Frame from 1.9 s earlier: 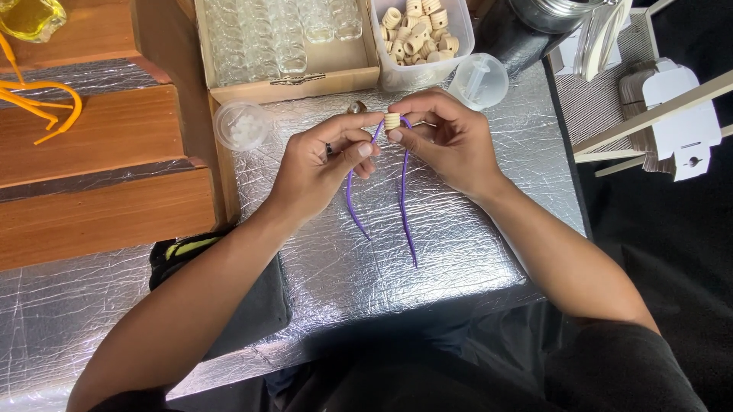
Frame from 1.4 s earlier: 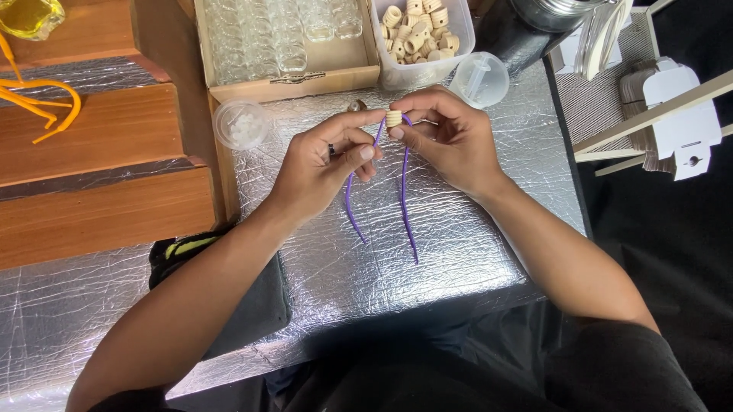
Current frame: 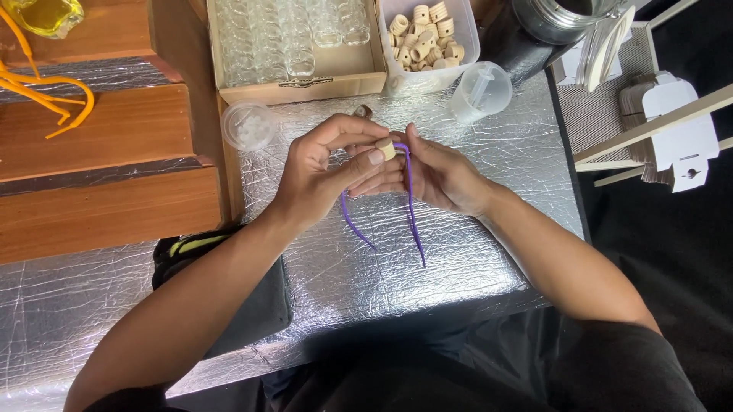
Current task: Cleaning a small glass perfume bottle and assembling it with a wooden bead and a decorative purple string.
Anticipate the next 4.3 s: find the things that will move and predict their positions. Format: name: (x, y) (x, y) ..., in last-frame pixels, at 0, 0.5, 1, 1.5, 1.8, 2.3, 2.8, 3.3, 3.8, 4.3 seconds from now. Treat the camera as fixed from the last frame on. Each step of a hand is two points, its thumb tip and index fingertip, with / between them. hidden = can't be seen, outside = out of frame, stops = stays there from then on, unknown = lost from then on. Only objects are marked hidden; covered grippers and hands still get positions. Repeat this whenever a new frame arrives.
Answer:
ribbed wooden bottle cap: (386, 150) (390, 150) (384, 148) (374, 141) (358, 122) (354, 114) (356, 116) (366, 127) (387, 141) (392, 133)
purple string: (410, 195) (405, 198) (392, 205) (395, 200) (381, 188) (376, 185) (377, 186) (379, 189) (393, 198) (399, 192)
left hand: (383, 154)/(385, 128) (387, 157)/(391, 137) (383, 152)/(389, 138) (371, 138)/(373, 124) (355, 122)/(355, 107) (348, 114)/(348, 97) (351, 116)/(350, 99) (361, 127)/(356, 106) (377, 140)/(379, 130) (375, 142)/(380, 127)
right hand: (410, 125)/(359, 149) (406, 135)/(363, 154) (397, 144)/(363, 166) (382, 176)/(362, 183) (375, 189)/(360, 195) (372, 204)/(358, 203) (371, 205)/(357, 205) (387, 161)/(369, 148) (385, 151)/(384, 124) (391, 145)/(390, 118)

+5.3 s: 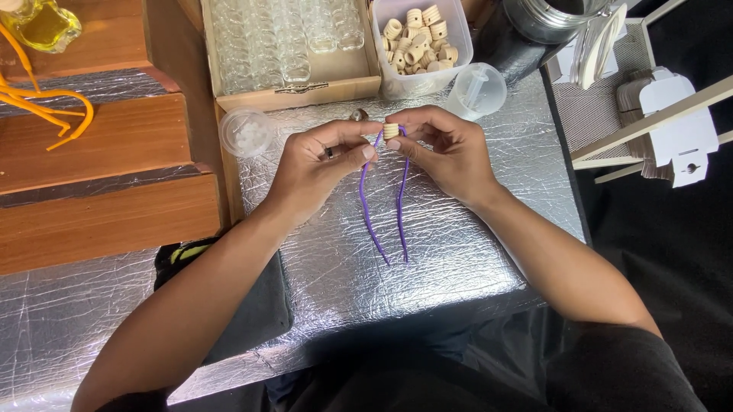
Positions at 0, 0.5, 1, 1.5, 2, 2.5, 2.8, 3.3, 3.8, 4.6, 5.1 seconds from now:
ribbed wooden bottle cap: (391, 132) (377, 155) (383, 159) (373, 141) (356, 124) (344, 111) (345, 113) (383, 148) (383, 150) (387, 129) (387, 129)
purple string: (401, 192) (394, 200) (404, 204) (396, 199) (380, 190) (369, 188) (370, 188) (393, 201) (391, 203) (396, 203) (401, 175)
left hand: (373, 151)/(379, 125) (371, 143)/(382, 138) (377, 162)/(386, 142) (376, 149)/(390, 129) (352, 121)/(362, 110) (338, 108)/(347, 97) (339, 109)/(348, 97) (380, 151)/(382, 128) (376, 155)/(369, 144) (366, 240)/(379, 235) (367, 225)/(370, 238)
right hand: (389, 143)/(389, 117) (375, 162)/(374, 138) (412, 126)/(366, 147) (389, 150)/(370, 189) (374, 187)/(365, 208) (375, 219)/(359, 227) (374, 220)/(359, 228) (399, 146)/(378, 133) (384, 155)/(373, 138) (403, 173)/(394, 163) (399, 244)/(396, 243)

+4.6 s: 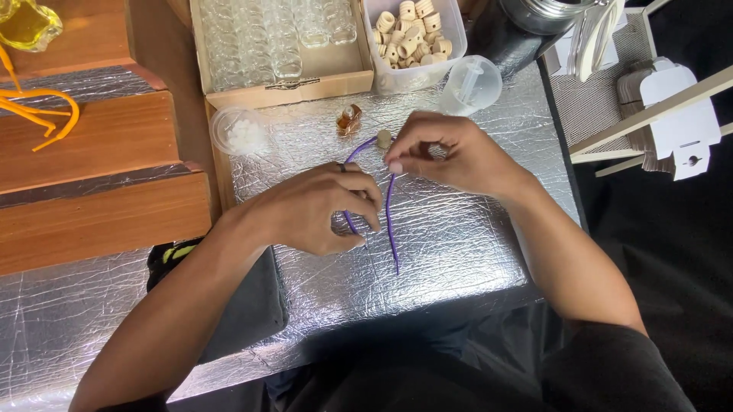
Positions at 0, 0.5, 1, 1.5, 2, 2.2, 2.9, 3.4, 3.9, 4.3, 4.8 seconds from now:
purple string: (388, 200) (393, 172) (386, 153) (365, 161) (368, 165) (370, 175) (373, 181) (368, 179) (368, 186) (367, 170) (374, 173)
left hand: (358, 238)/(372, 234) (359, 223)/(362, 236) (364, 155)/(367, 146) (364, 153)/(365, 148) (366, 155)/(367, 152) (375, 165)/(377, 162) (373, 171)/(374, 170) (371, 166)/(376, 164) (374, 171)/(376, 171) (361, 152)/(375, 167) (370, 170)/(377, 170)
right hand: (394, 170)/(385, 161) (392, 242)/(388, 241) (396, 143)/(392, 135) (378, 167)/(375, 162) (379, 168)/(375, 161) (383, 150)/(373, 137) (375, 154)/(361, 148) (383, 147)/(367, 142) (377, 158)/(370, 151) (381, 147)/(379, 149) (380, 145)/(380, 148)

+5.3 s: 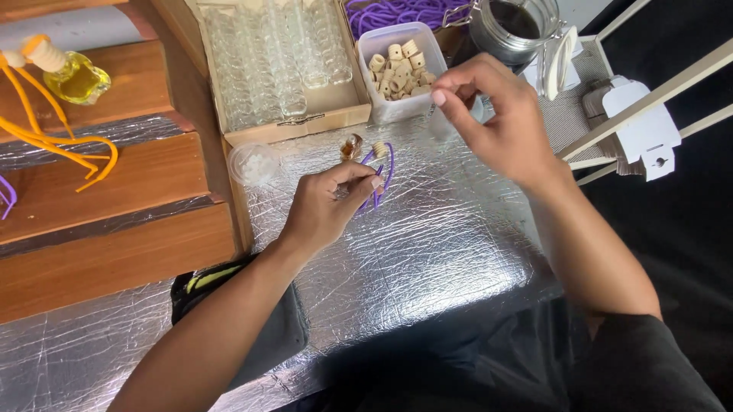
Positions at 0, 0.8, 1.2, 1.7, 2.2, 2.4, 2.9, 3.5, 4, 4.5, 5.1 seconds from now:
purple string: (383, 187) (381, 182) (380, 183) (379, 185) (381, 184) (381, 185) (382, 181) (380, 187) (378, 186) (375, 188) (369, 196)
small round wooden bead: hidden hidden hidden hidden hidden hidden (406, 130) (384, 151) (385, 157) (382, 161) (378, 173)
right hand: (435, 95)/(438, 94) (391, 97)/(377, 100) (386, 94)/(378, 81) (386, 96)/(373, 98) (378, 98)/(371, 100) (383, 89)/(374, 88) (406, 128)/(405, 109) (396, 153)/(386, 148) (388, 165)/(385, 147) (386, 170)/(385, 151) (387, 180)/(382, 162)

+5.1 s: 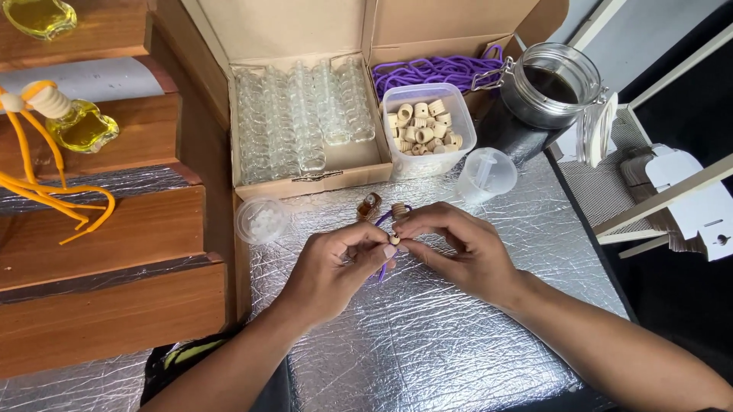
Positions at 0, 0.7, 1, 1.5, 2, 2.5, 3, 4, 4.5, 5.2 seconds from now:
ribbed wooden bottle cap: (399, 211) (399, 211) (399, 211) (399, 211) (399, 211) (406, 201) (412, 191) (419, 191) (418, 201) (422, 183)
purple string: (383, 265) (379, 248) (378, 250) (383, 254) (389, 248) (401, 232) (383, 243) (398, 249) (409, 250) (418, 252)
small round wooden bead: (394, 239) (396, 241) (394, 241) (401, 240) (392, 250) (391, 246) hidden hidden (407, 221) (415, 207)
left hand: (385, 255)/(394, 263) (379, 248)/(393, 245) (383, 248)/(391, 245) (382, 246)/(396, 240) (386, 255)/(393, 244) (379, 243)/(377, 257) (393, 256)/(404, 268) (404, 267)/(412, 277) (412, 282)/(415, 293) (414, 312)/(418, 321)
right hand: (403, 247)/(399, 227) (403, 245)/(398, 228) (402, 247)/(397, 232) (408, 234)/(403, 231) (406, 237)/(404, 234) (429, 220)/(427, 215) (390, 294)/(384, 288) (404, 246)/(396, 252) (414, 222)/(407, 227) (423, 214)/(416, 215)

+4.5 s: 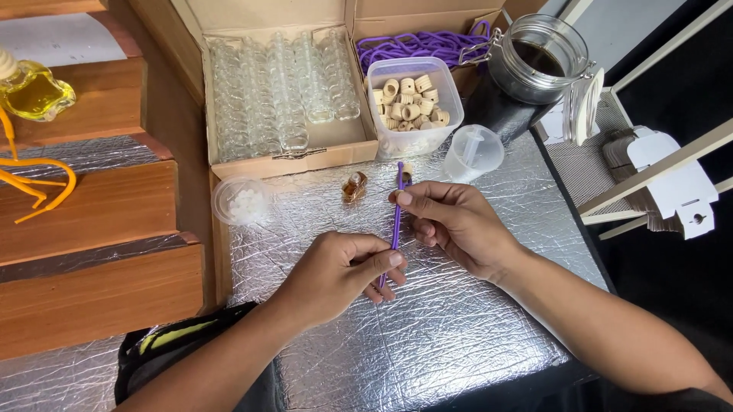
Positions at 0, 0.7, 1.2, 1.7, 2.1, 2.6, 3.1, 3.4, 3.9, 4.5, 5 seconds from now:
ribbed wooden bottle cap: (405, 179) (409, 159) (386, 194) (384, 196) (388, 195) (396, 192) (371, 209) (374, 213) (368, 201) (365, 199) (361, 198)
purple string: (396, 227) (406, 228) (412, 258) (405, 261) (404, 261) (405, 258) (410, 271) (411, 273) (403, 263) (397, 261) (392, 260)
small round wooden bead: (394, 197) (402, 182) (388, 223) (388, 222) (392, 217) (395, 211) (380, 225) (378, 227) (377, 217) (375, 217) (369, 212)
left hand: (399, 259)/(403, 270) (402, 288)/(405, 298) (393, 252)/(371, 235) (389, 245)/(396, 249) (391, 245)/(399, 253) (389, 245)/(399, 253) (376, 220)/(378, 210) (369, 223)/(381, 207) (363, 206)/(368, 189) (362, 204)/(362, 190) (357, 202)/(359, 186)
right hand: (402, 198)/(394, 204) (411, 189)/(403, 191) (388, 234)/(384, 219) (388, 233)/(385, 220) (390, 228)/(388, 214) (393, 222)/(393, 212) (383, 240)/(380, 227) (381, 240)/(382, 230) (384, 228)/(381, 223) (384, 230)/(375, 220) (393, 236)/(373, 214)

